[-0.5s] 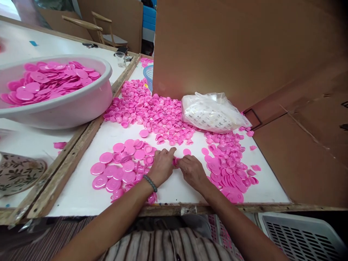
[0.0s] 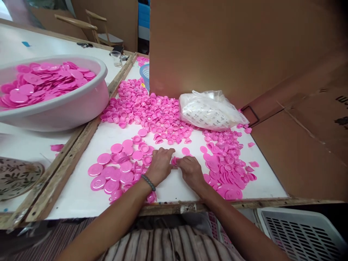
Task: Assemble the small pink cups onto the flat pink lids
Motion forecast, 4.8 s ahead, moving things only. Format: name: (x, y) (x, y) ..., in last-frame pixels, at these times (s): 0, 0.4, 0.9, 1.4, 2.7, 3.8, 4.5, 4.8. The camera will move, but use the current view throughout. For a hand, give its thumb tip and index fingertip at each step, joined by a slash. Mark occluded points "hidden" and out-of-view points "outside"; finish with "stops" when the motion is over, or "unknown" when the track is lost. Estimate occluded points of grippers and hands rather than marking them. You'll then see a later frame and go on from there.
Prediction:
flat pink lid: (174, 162) (176, 164) (174, 166) (177, 171) (175, 172) stops
flat pink lid: (186, 152) (186, 152) (186, 152) (186, 152) (186, 152) (178, 151) stops
small pink cup: hidden hidden hidden hidden hidden (195, 148) (187, 152) (185, 150)
left hand: (174, 164)/(175, 154) (177, 165)/(173, 162) (172, 163)/(169, 160) (175, 168)/(173, 162) (173, 171)/(172, 164) (180, 149)/(182, 149) (175, 156)/(179, 147) (176, 156)/(179, 147)
right hand: (180, 164)/(176, 165) (182, 161)/(178, 157) (174, 164)/(179, 168) (173, 173)/(173, 165) (177, 172)/(177, 165) (194, 151)/(194, 153) (192, 154)/(188, 152) (186, 150)/(184, 153)

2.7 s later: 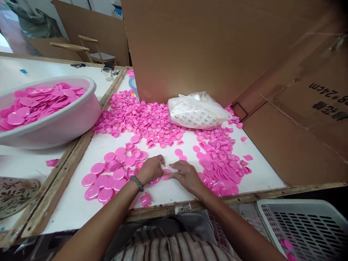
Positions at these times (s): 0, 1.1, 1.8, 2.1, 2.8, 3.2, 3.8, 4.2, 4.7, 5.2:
flat pink lid: (178, 152) (174, 153) (172, 154) (173, 153) (169, 153) (172, 162) (170, 160) (170, 162) (170, 164) hidden
small pink cup: hidden (186, 148) (178, 153) (177, 151) (170, 152) hidden hidden hidden hidden hidden
left hand: (165, 172)/(164, 166) (171, 150)/(174, 150) (167, 158)/(171, 148) (169, 158)/(171, 149) (169, 157)/(169, 146) (172, 156)/(168, 156) (174, 157)/(165, 157) (172, 162)/(166, 158) (169, 165)/(165, 159) (176, 173)/(176, 167)
right hand: (169, 173)/(169, 166) (186, 150)/(186, 152) (183, 154)/(179, 152) (177, 151)/(176, 154) (175, 154)/(171, 158) (174, 159)/(172, 152) (170, 163)/(167, 156) (168, 165)/(167, 157) (168, 165)/(167, 161) (185, 161)/(182, 159)

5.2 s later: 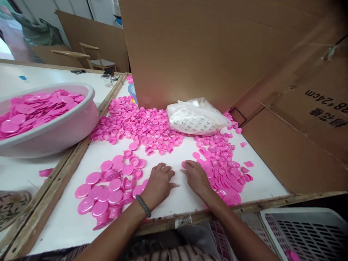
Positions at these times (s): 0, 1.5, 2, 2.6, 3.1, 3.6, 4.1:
flat pink lid: (185, 165) (164, 166) (168, 172) (168, 176) (170, 176) (170, 178) hidden
left hand: (175, 183)/(175, 176) (163, 168)/(165, 162) (171, 175)/(166, 171) (166, 172)/(161, 169) (168, 177)/(164, 173) (164, 177)/(164, 173) (177, 179)/(179, 170)
right hand: (184, 169)/(181, 167) (169, 171)/(164, 170) (173, 167)/(167, 164) (169, 177)/(166, 173) (169, 180)/(168, 175) (171, 180)/(167, 175) (192, 158)/(191, 155)

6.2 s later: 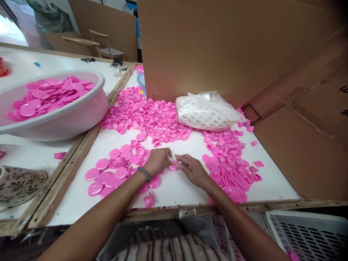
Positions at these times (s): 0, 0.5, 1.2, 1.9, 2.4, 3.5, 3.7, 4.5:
small pink cup: hidden hidden hidden hidden hidden (183, 152) (184, 151) (171, 158)
left hand: (175, 162)/(171, 159) (175, 161)/(167, 160) (176, 164)/(167, 163) (171, 165)/(166, 168) (178, 174)/(176, 170) (172, 167)/(170, 158) (171, 165)/(170, 157) (171, 163)/(170, 150)
right hand: (177, 166)/(173, 158) (172, 170)/(175, 168) (176, 171)/(172, 169) (175, 171)/(174, 167) (203, 160)/(200, 161) (187, 152)/(185, 154) (184, 155)/(184, 155) (176, 160)/(173, 164)

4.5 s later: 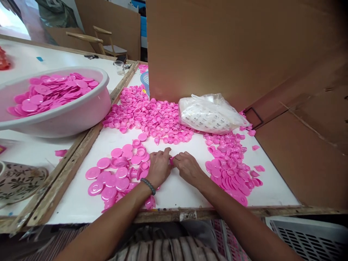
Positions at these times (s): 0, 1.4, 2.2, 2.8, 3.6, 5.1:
flat pink lid: (171, 160) (176, 170) (174, 173) (176, 169) (176, 170) hidden
left hand: (173, 165)/(172, 152) (174, 168)/(168, 164) (171, 170)/(167, 166) (172, 171)/(166, 166) (176, 169)/(169, 164) (166, 161)/(165, 153)
right hand: (178, 162)/(175, 166) (174, 171)/(177, 171) (175, 175)/(174, 175) (174, 176)/(173, 174) (183, 174)/(183, 165) (172, 158)/(167, 161)

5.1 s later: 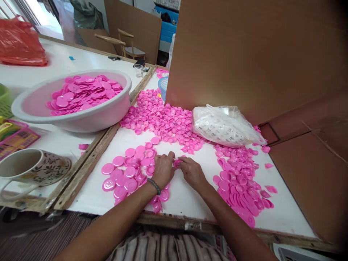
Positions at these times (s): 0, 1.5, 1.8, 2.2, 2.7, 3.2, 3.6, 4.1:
flat pink lid: (177, 164) (178, 170) (183, 174) (182, 173) (184, 176) (184, 175) (186, 175) hidden
left hand: (175, 167)/(175, 160) (176, 170)/(178, 164) (181, 173)/(179, 169) (179, 173)/(179, 168) (185, 174)/(181, 170) (182, 176)/(178, 171) (187, 177)/(188, 171) (176, 172)/(174, 166)
right hand: (181, 165)/(176, 168) (183, 167)/(178, 169) (183, 179)/(182, 169) (181, 177)/(183, 177) (186, 177)/(181, 173) (183, 177)/(184, 175) (214, 184)/(212, 177) (195, 167)/(189, 162)

